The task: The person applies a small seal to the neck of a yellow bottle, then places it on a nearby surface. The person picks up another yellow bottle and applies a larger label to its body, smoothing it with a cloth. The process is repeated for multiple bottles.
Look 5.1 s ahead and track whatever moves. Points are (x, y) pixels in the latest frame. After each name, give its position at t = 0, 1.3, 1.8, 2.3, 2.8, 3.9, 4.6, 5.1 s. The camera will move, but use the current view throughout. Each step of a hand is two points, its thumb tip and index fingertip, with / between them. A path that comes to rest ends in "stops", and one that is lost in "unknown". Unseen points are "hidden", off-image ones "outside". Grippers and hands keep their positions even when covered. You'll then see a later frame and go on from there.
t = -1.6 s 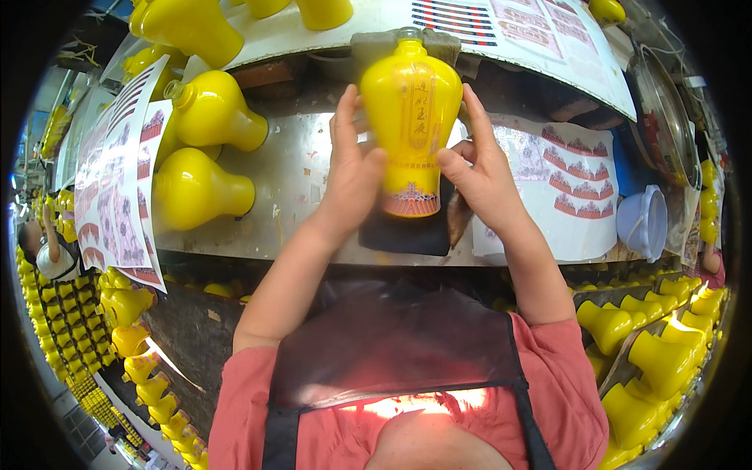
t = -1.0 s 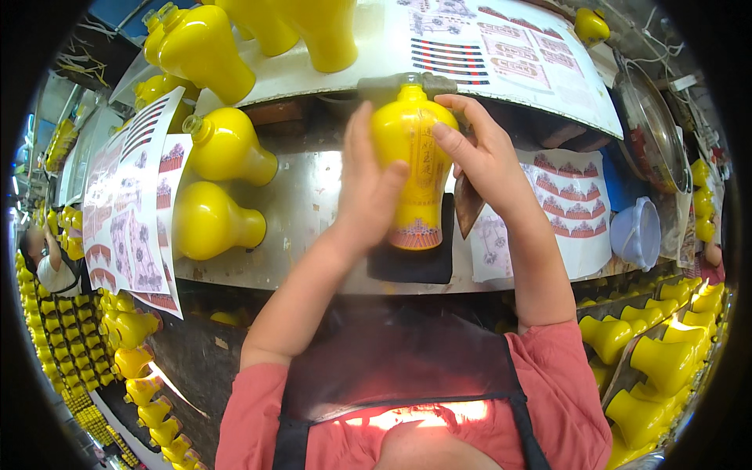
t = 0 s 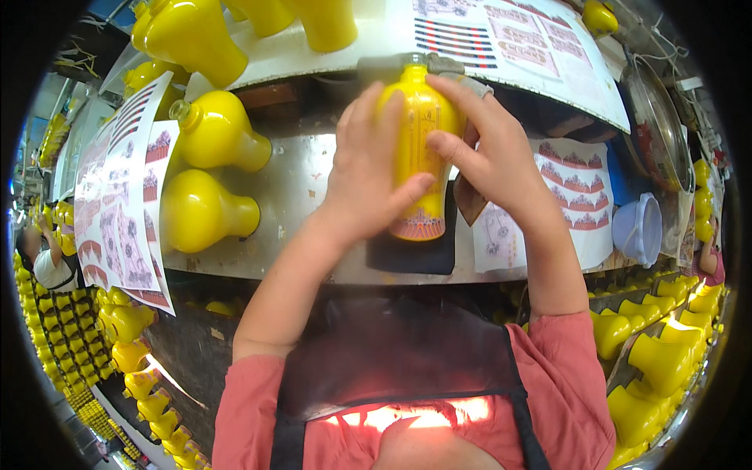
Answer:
brown flat scraper: (469, 200) (460, 232) (451, 230) (464, 241) (458, 240) (469, 207) (469, 190) (491, 133)
left hand: (426, 179)/(392, 95) (415, 166)/(392, 98) (419, 158)/(410, 93) (400, 182)/(367, 123) (405, 185)/(369, 121) (421, 185)/(367, 110) (425, 184)/(367, 110) (429, 181)/(370, 113)
right hand: (441, 140)/(438, 86) (437, 171)/(465, 112) (430, 167)/(467, 105) (442, 182)/(463, 117) (435, 183)/(464, 114) (435, 137)/(451, 86) (424, 117)/(444, 88) (465, 71)/(459, 74)

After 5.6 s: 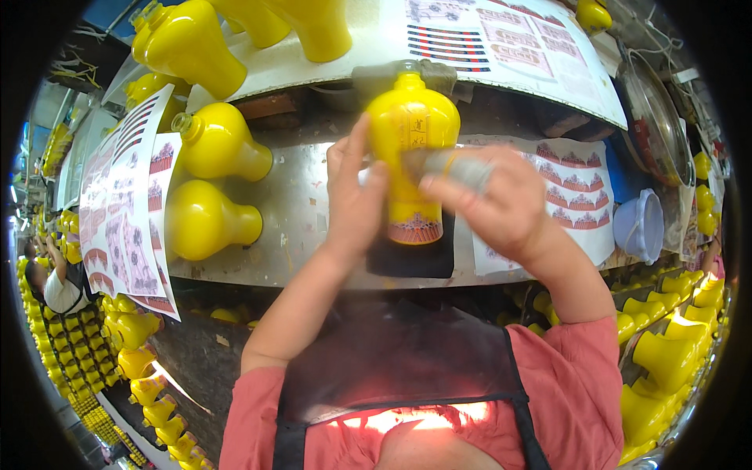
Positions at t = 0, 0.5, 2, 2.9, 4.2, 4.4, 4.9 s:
brown flat scraper: (423, 164) (472, 165) (443, 142) (450, 200) (465, 195) stops
left hand: (389, 167)/(356, 117) (389, 182)/(364, 135) (408, 153)/(373, 99) (398, 102)/(394, 90) (406, 129)/(390, 94) (405, 121)/(390, 90) (399, 110)/(399, 96)
right hand: (442, 190)/(429, 180) (477, 156)/(472, 140) (461, 141)/(457, 112) (423, 141)/(418, 100) (431, 140)/(418, 103) (427, 145)/(418, 99) (423, 148)/(421, 96)

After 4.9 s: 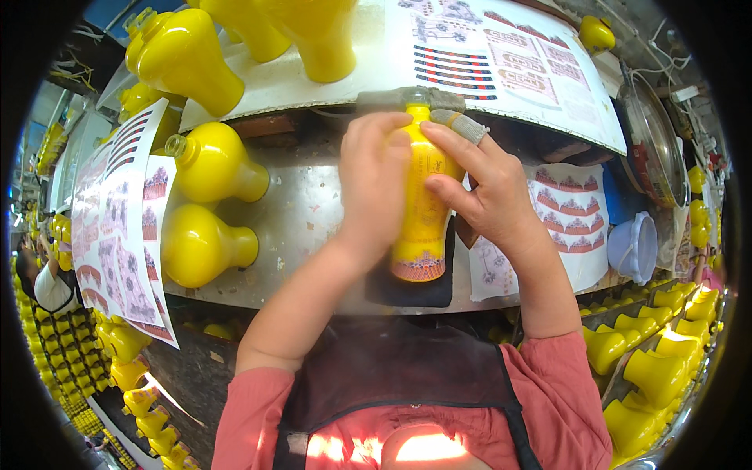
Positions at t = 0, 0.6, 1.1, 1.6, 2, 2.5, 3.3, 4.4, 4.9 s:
brown flat scraper: (466, 231) (465, 232) (510, 166) (445, 119) (402, 252) (400, 278) (448, 231) (440, 120) (454, 110)
left hand: (404, 140)/(403, 124) (409, 132)/(402, 121) (408, 130)/(402, 123) (427, 136)/(407, 119) (396, 110)/(405, 110) (413, 133)/(409, 116) (385, 146)/(385, 116) (414, 139)/(400, 119) (391, 141)/(393, 119)
right hand: (426, 180)/(427, 127) (429, 182)/(429, 129) (506, 107)/(484, 114) (458, 113)/(452, 90) (427, 266)/(417, 264) (437, 268)/(424, 267) (456, 230)/(471, 214) (451, 109)/(450, 90) (457, 101)/(453, 81)

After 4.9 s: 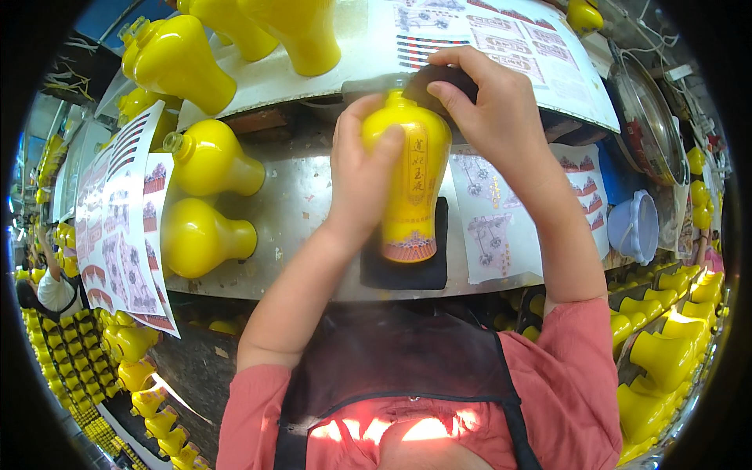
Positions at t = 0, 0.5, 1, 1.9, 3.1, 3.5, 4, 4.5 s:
brown flat scraper: (435, 92) (405, 94) (426, 112) (378, 267) (433, 118) (405, 82) (423, 186) (460, 255)
left hand: (377, 126)/(379, 107) (407, 128)/(374, 89) (378, 99)/(384, 91) (396, 112)/(407, 103) (426, 184)/(367, 112) unknown
right hand: (436, 82)/(432, 64) (411, 81)/(403, 65) (437, 99)/(435, 81) (405, 273)/(390, 269) (440, 106)/(437, 82) (409, 83)/(395, 61) (453, 195)/(454, 193) (441, 193)/(441, 163)

